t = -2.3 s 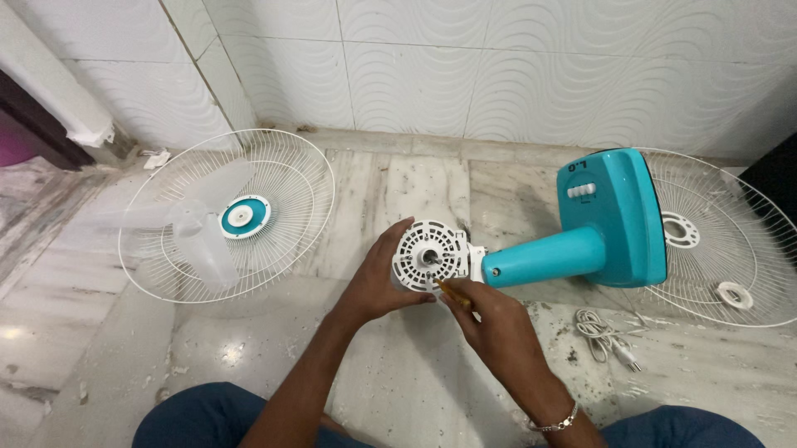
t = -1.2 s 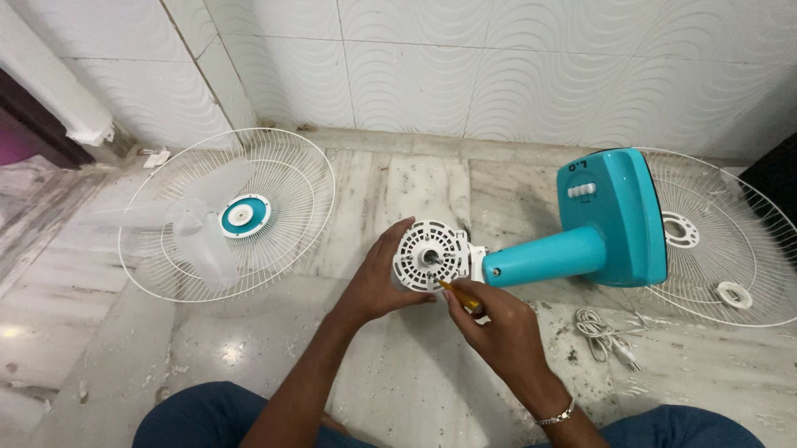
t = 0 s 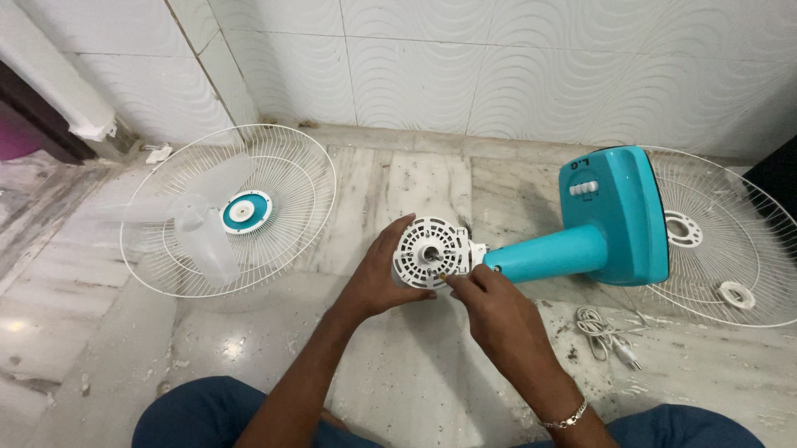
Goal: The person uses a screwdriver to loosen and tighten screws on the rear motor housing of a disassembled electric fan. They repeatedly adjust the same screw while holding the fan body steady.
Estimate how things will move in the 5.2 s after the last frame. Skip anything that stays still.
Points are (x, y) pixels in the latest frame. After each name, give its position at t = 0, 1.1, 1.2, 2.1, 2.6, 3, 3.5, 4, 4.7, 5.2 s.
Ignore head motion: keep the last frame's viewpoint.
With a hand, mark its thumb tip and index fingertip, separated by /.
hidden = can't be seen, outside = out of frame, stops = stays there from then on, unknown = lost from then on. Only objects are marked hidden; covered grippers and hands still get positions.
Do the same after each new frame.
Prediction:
yellow-handled screwdriver: (456, 285) (464, 289) (464, 289) (450, 286) (456, 294) (463, 291) (463, 291) (446, 300) (461, 289) (446, 283)
right hand: (469, 299)/(451, 280) (458, 298)/(465, 283) (457, 299)/(465, 284) (459, 304)/(456, 288) (452, 308)/(450, 286) (453, 296)/(465, 282) (453, 292)/(462, 284) (445, 312)/(442, 290) (453, 297)/(458, 278) (472, 304)/(446, 286)

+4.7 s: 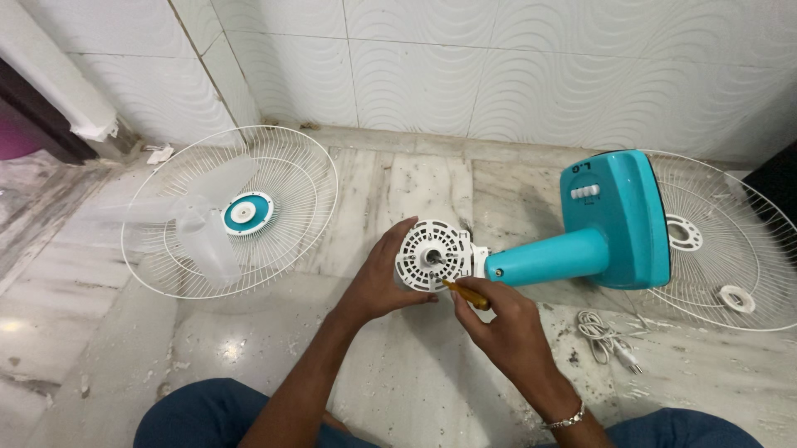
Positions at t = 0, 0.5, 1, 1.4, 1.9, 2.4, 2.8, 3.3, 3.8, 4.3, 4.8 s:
right hand: (457, 301)/(462, 281) (476, 308)/(450, 290) (460, 294)/(468, 277) (457, 296)/(464, 283) (458, 299)/(463, 283) (476, 304)/(448, 285) (458, 295)/(467, 279) (455, 296)/(460, 284) (454, 308)/(451, 286) (467, 301)/(466, 281) (457, 303)/(461, 283)

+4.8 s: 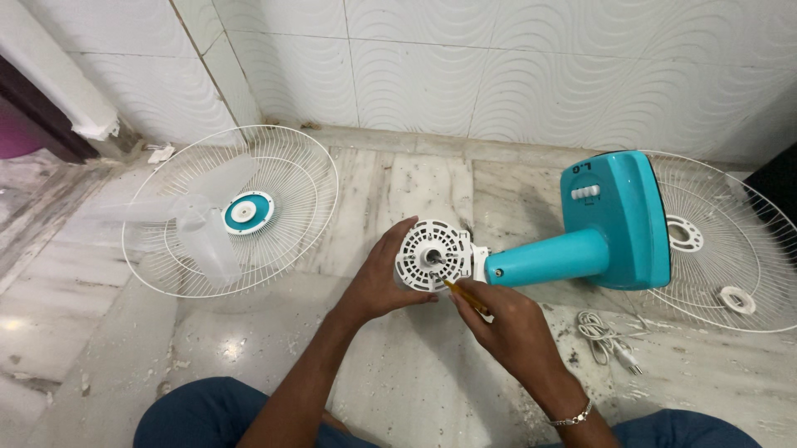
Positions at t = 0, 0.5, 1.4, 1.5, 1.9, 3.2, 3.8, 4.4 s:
yellow-handled screwdriver: (463, 294) (463, 296) (454, 285) (461, 277) (542, 293) (548, 338) stops
right hand: (457, 303)/(461, 283) (455, 306)/(458, 287) (487, 309)/(452, 287) (486, 299)/(465, 277) (532, 299)/(536, 284) (530, 294)/(538, 288) (439, 277)/(446, 272) (429, 273)/(441, 281)

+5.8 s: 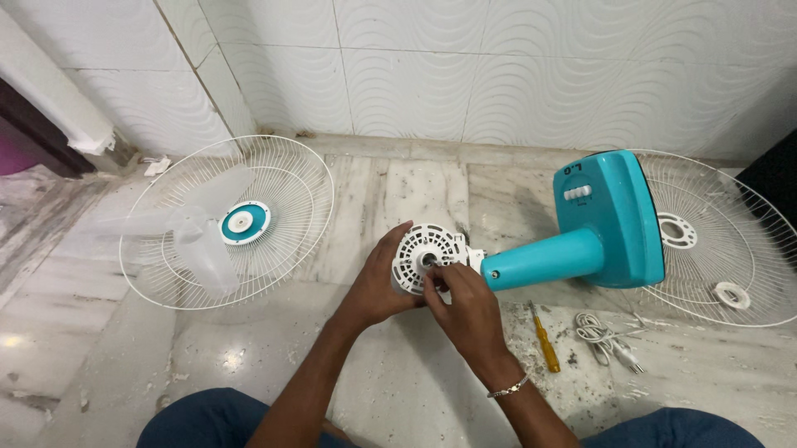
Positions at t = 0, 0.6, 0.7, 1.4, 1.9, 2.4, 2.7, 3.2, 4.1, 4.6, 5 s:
small metal screw: (430, 275) (444, 279) (451, 278) (550, 241) (685, 293) outside outside (792, 366) outside outside (785, 354)
right hand: (427, 282)/(433, 276) (446, 287)/(449, 281) (453, 282)/(453, 280) (563, 239)/(555, 242) (707, 299)/(692, 289) outside outside (795, 369)/outside outside outside outside

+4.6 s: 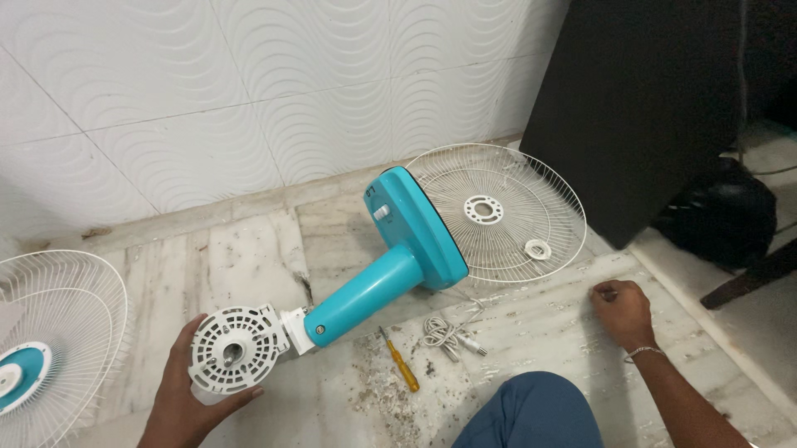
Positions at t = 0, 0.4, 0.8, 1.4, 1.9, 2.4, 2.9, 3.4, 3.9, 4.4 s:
yellow-handled screwdriver: (400, 362) (400, 362) (400, 362) (400, 362) (400, 362) (401, 357) (403, 325) (351, 276) (260, 310) (252, 343)
left hand: (260, 388)/(202, 318) (256, 391)/(202, 318) (257, 387)/(205, 313) (246, 398)/(188, 319) (245, 397)/(184, 316) (252, 388)/(193, 310) (254, 388)/(194, 311) (252, 390)/(194, 312) stops
right hand: (592, 295)/(598, 291) (612, 282)/(616, 284) (556, 250)/(559, 248) (375, 265)/(376, 260) (370, 328)/(374, 323) (397, 354)/(400, 341) (405, 323)/(404, 321) (362, 279)/(356, 269) (258, 313)/(258, 297) (249, 343)/(253, 326)

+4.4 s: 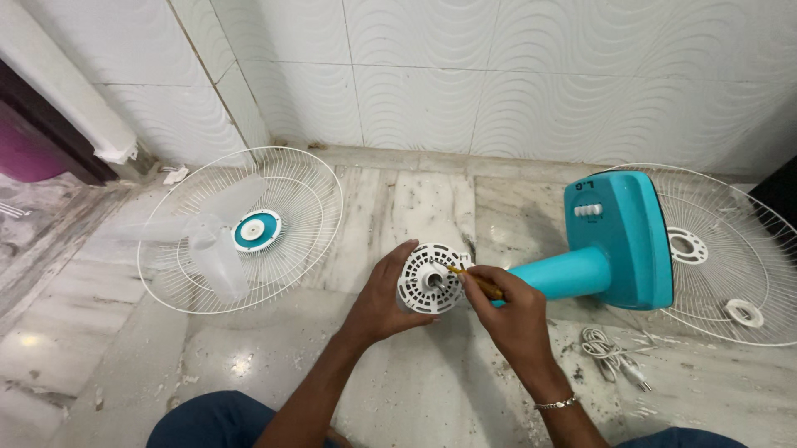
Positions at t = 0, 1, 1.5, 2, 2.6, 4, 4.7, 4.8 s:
yellow-handled screwdriver: (474, 281) (463, 276) (455, 275) (458, 274) (447, 271) (469, 276) (456, 273) (454, 273)
right hand: (468, 280)/(471, 268) (454, 278)/(468, 265) (445, 279)/(456, 270) (451, 279)/(462, 273) (456, 285)/(450, 271) (462, 272)/(465, 265) (450, 281)/(461, 270) (449, 284)/(456, 271)

